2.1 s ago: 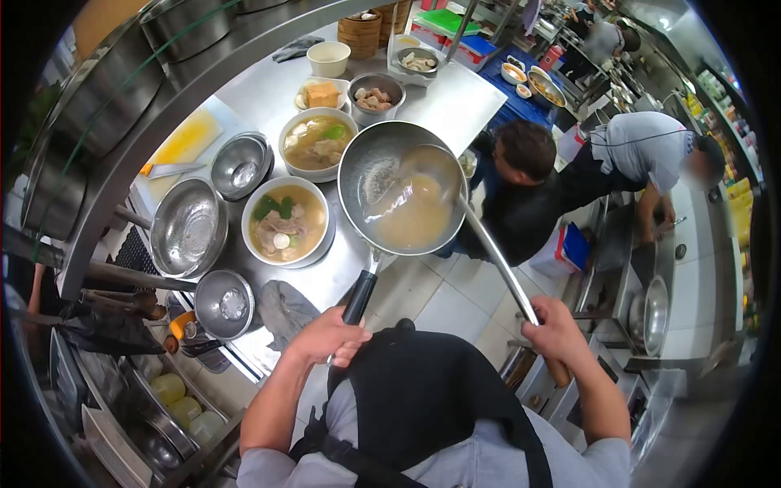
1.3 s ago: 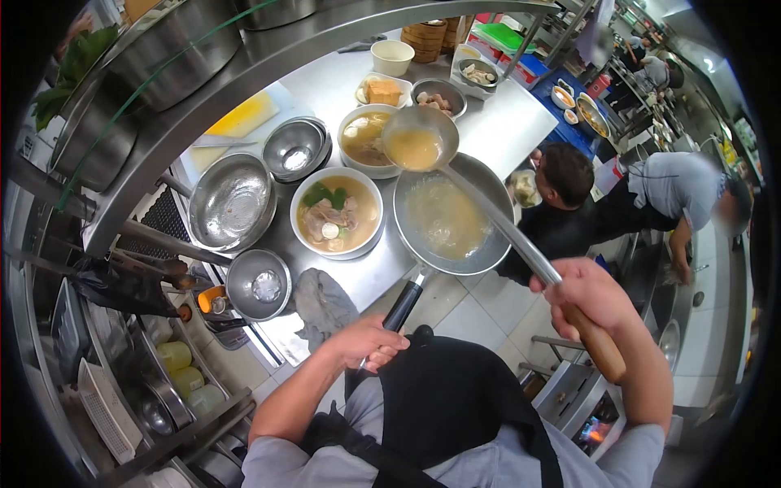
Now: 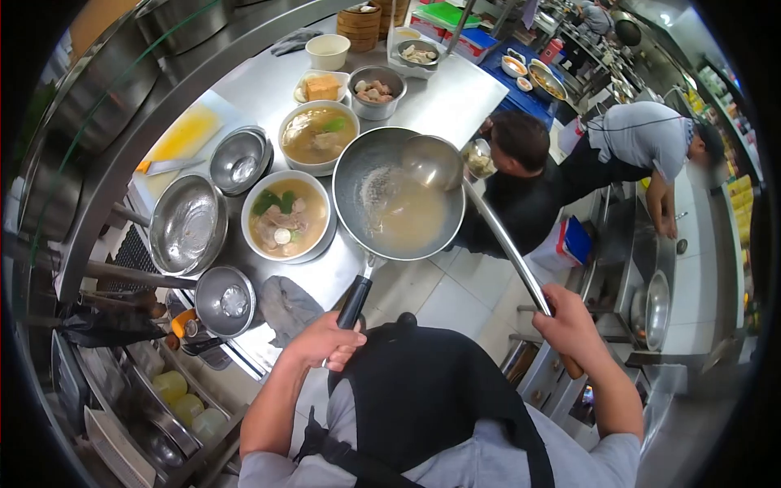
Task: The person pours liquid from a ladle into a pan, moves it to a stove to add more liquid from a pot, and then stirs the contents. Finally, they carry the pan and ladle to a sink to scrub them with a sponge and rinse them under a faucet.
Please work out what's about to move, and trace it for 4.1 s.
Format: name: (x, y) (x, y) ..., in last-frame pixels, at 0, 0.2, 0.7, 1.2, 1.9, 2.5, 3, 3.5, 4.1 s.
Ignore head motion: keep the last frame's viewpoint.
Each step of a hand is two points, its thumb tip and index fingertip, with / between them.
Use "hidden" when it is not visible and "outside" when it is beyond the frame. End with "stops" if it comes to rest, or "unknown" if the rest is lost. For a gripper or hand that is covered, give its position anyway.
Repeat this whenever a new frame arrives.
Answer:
gray frying pan with black handle: (398, 195) (401, 194) (402, 197) (395, 204) (392, 207) (413, 222) (435, 220) (428, 220) (411, 228)
long steel ladle with wooden handle: (486, 216) (490, 222) (482, 268) (442, 250) (349, 230) (447, 223) (502, 268) (469, 291) (384, 206)
left hand: (365, 341)/(349, 336) (368, 338)/(347, 336) (370, 334)/(351, 332) (365, 338)/(350, 336) (358, 344)/(345, 340) (353, 353)/(341, 346) (384, 353)/(369, 346) (370, 349)/(356, 342) (333, 353)/(322, 344)
right hand: (541, 315)/(545, 308) (542, 316)/(546, 303) (528, 350)/(525, 348) (522, 349)/(511, 341) (439, 330)/(442, 321) (489, 353)/(492, 338) (523, 359)/(529, 354) (501, 388)/(498, 378) (397, 287)/(397, 289)

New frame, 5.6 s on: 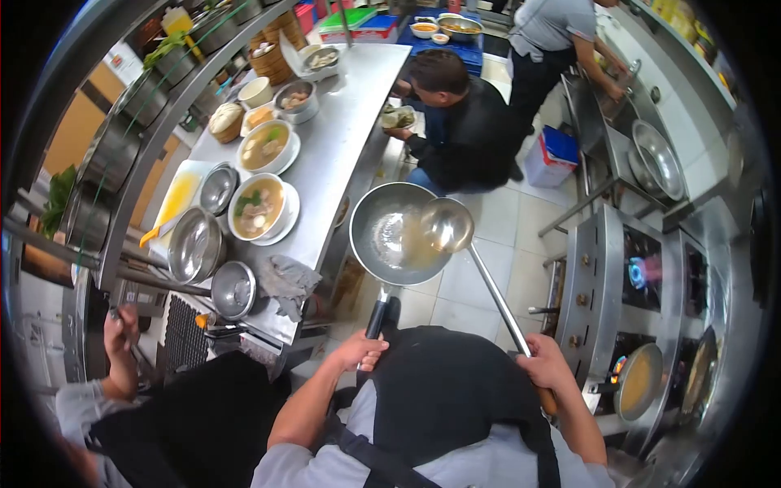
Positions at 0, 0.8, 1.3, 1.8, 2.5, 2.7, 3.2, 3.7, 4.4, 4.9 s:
gray frying pan with black handle: (399, 235) (398, 255) (399, 252) (397, 244) (431, 240) (448, 233) (463, 216) (466, 226) (501, 237) (524, 237)
long steel ladle with wooden handle: (487, 279) (505, 304) (490, 293) (485, 283) (501, 298) (506, 287) (513, 279) (514, 300) (550, 276) (566, 275)
left hand: (388, 345)/(377, 342) (393, 356)/(383, 354) (393, 353)/(380, 352) (390, 346)/(377, 346) (385, 328)/(380, 332) (399, 315)/(389, 319) (405, 305)/(394, 300) (402, 305)/(390, 303) (424, 309)/(418, 303) (450, 312)/(440, 304)
right hand: (521, 359)/(521, 354) (527, 375)/(530, 372) (518, 361)/(522, 359) (513, 351)/(518, 348) (504, 356)/(508, 348) (506, 355)/(510, 350) (512, 357)/(515, 357) (508, 373)/(513, 373) (556, 357)/(565, 352) (575, 350)/(582, 347)

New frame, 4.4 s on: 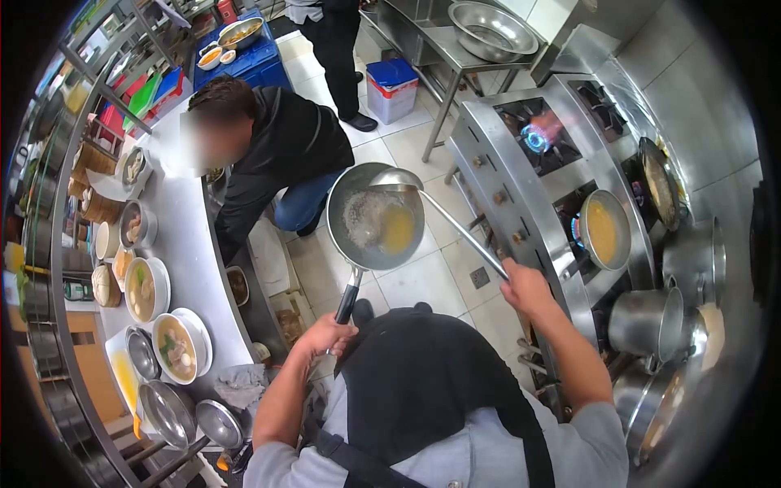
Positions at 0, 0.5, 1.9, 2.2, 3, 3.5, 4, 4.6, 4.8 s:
gray frying pan with black handle: (375, 218) (395, 203) (414, 186) (419, 187) (429, 216) (371, 264) (315, 275) (282, 277) (277, 275)
long steel ladle with wooden handle: (447, 217) (462, 205) (471, 202) (476, 202) (494, 282) (401, 295) (203, 289) (186, 271) (188, 268)
left hand: (357, 332)/(347, 331) (378, 320)/(363, 321) (408, 299)/(394, 299) (410, 297)/(396, 297) (403, 323)/(390, 323) (357, 367)/(347, 367) (326, 375)/(319, 375) (312, 375)/(304, 375) (311, 377)/(303, 377)
right hand: (505, 284)/(511, 275) (520, 264)/(524, 257) (500, 279)/(507, 270) (508, 273)/(515, 265) (525, 338)/(515, 336) (492, 351)/(480, 349) (260, 319)/(257, 318) (226, 296)/(236, 295) (232, 294)/(242, 295)

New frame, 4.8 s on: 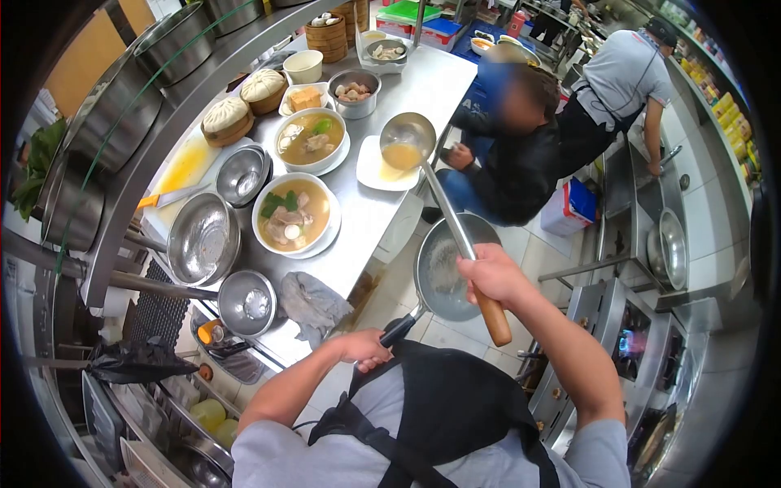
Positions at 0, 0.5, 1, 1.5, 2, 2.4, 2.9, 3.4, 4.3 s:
gray frying pan with black handle: (455, 270) (455, 261) (461, 249) (448, 222) (382, 132) (383, 129) (525, 223) (617, 340) (642, 347)
long steel ladle with wooden handle: (442, 200) (437, 203) (533, 256) (586, 297) (521, 362) (515, 363) (558, 381) (609, 408) (621, 444)
left hand: (390, 359)/(384, 352) (396, 363)/(385, 356) (403, 361)/(390, 357) (390, 361)/(376, 353) (347, 285)/(330, 278) (336, 265)/(328, 260) (364, 336)/(371, 331) (567, 370)/(565, 364) (571, 315)/(568, 318)
right hand: (456, 261)/(465, 270) (460, 284)/(466, 280) (549, 364)/(552, 357) (562, 394)/(565, 385) (513, 411)/(514, 411) (502, 408)/(503, 412) (538, 428)/(536, 429) (570, 456)/(571, 452) (600, 449)/(599, 449)

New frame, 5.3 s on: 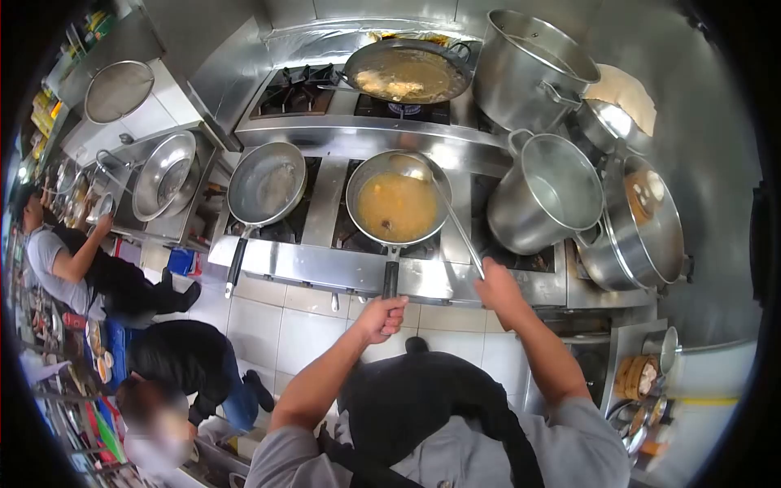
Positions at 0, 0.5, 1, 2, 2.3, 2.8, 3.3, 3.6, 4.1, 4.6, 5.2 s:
long steel ladle with wooden handle: (453, 217) (437, 226) (423, 299) (394, 405) (372, 445) (318, 480) outside outside (295, 473) (297, 478) outside
deep steel pan with black handle: (398, 201) (378, 222) (370, 265) (347, 403) (333, 446) outside outside outside (275, 480) (263, 472) outside
left hand: (405, 299)/(397, 304) (399, 343)/(387, 346) (387, 394)/(376, 394) (442, 479)/(435, 486) outside outside outside outside outside outside outside
right hand: (480, 283)/(486, 276) (496, 300)/(500, 285) (486, 370)/(487, 356) (497, 397)/(493, 390) (461, 428)/(452, 422) (405, 466)/(394, 462) outside/(416, 487) outside/(379, 487) (376, 461)/(367, 456) (360, 482)/(356, 472) outside

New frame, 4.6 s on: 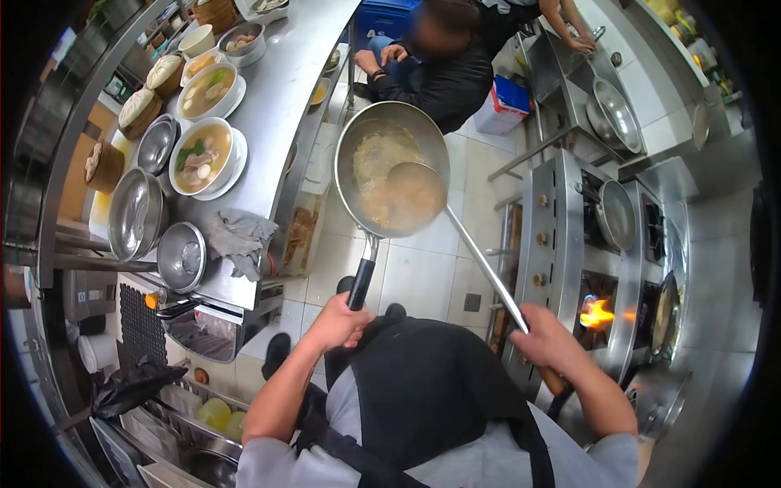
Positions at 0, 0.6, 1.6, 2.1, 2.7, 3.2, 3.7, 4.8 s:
long steel ladle with wooden handle: (472, 246) (388, 228) (214, 50) (190, 36) (187, 38) (191, 34) (189, 42) (201, 41)
deep steel pan with black handle: (392, 172) (313, 150) (241, 89) stops
left hand: (375, 317)/(362, 313) (298, 309)/(283, 309) (236, 219)/(228, 222) (231, 212)/(222, 218) (230, 205)/(220, 210) stops
right hand: (517, 335)/(523, 327) (477, 320)/(463, 314) (265, 48)/(262, 57) (202, 37)/(207, 43) (200, 43)/(204, 45) (205, 40)/(210, 42) (199, 50)/(206, 51) (214, 55)/(223, 57)

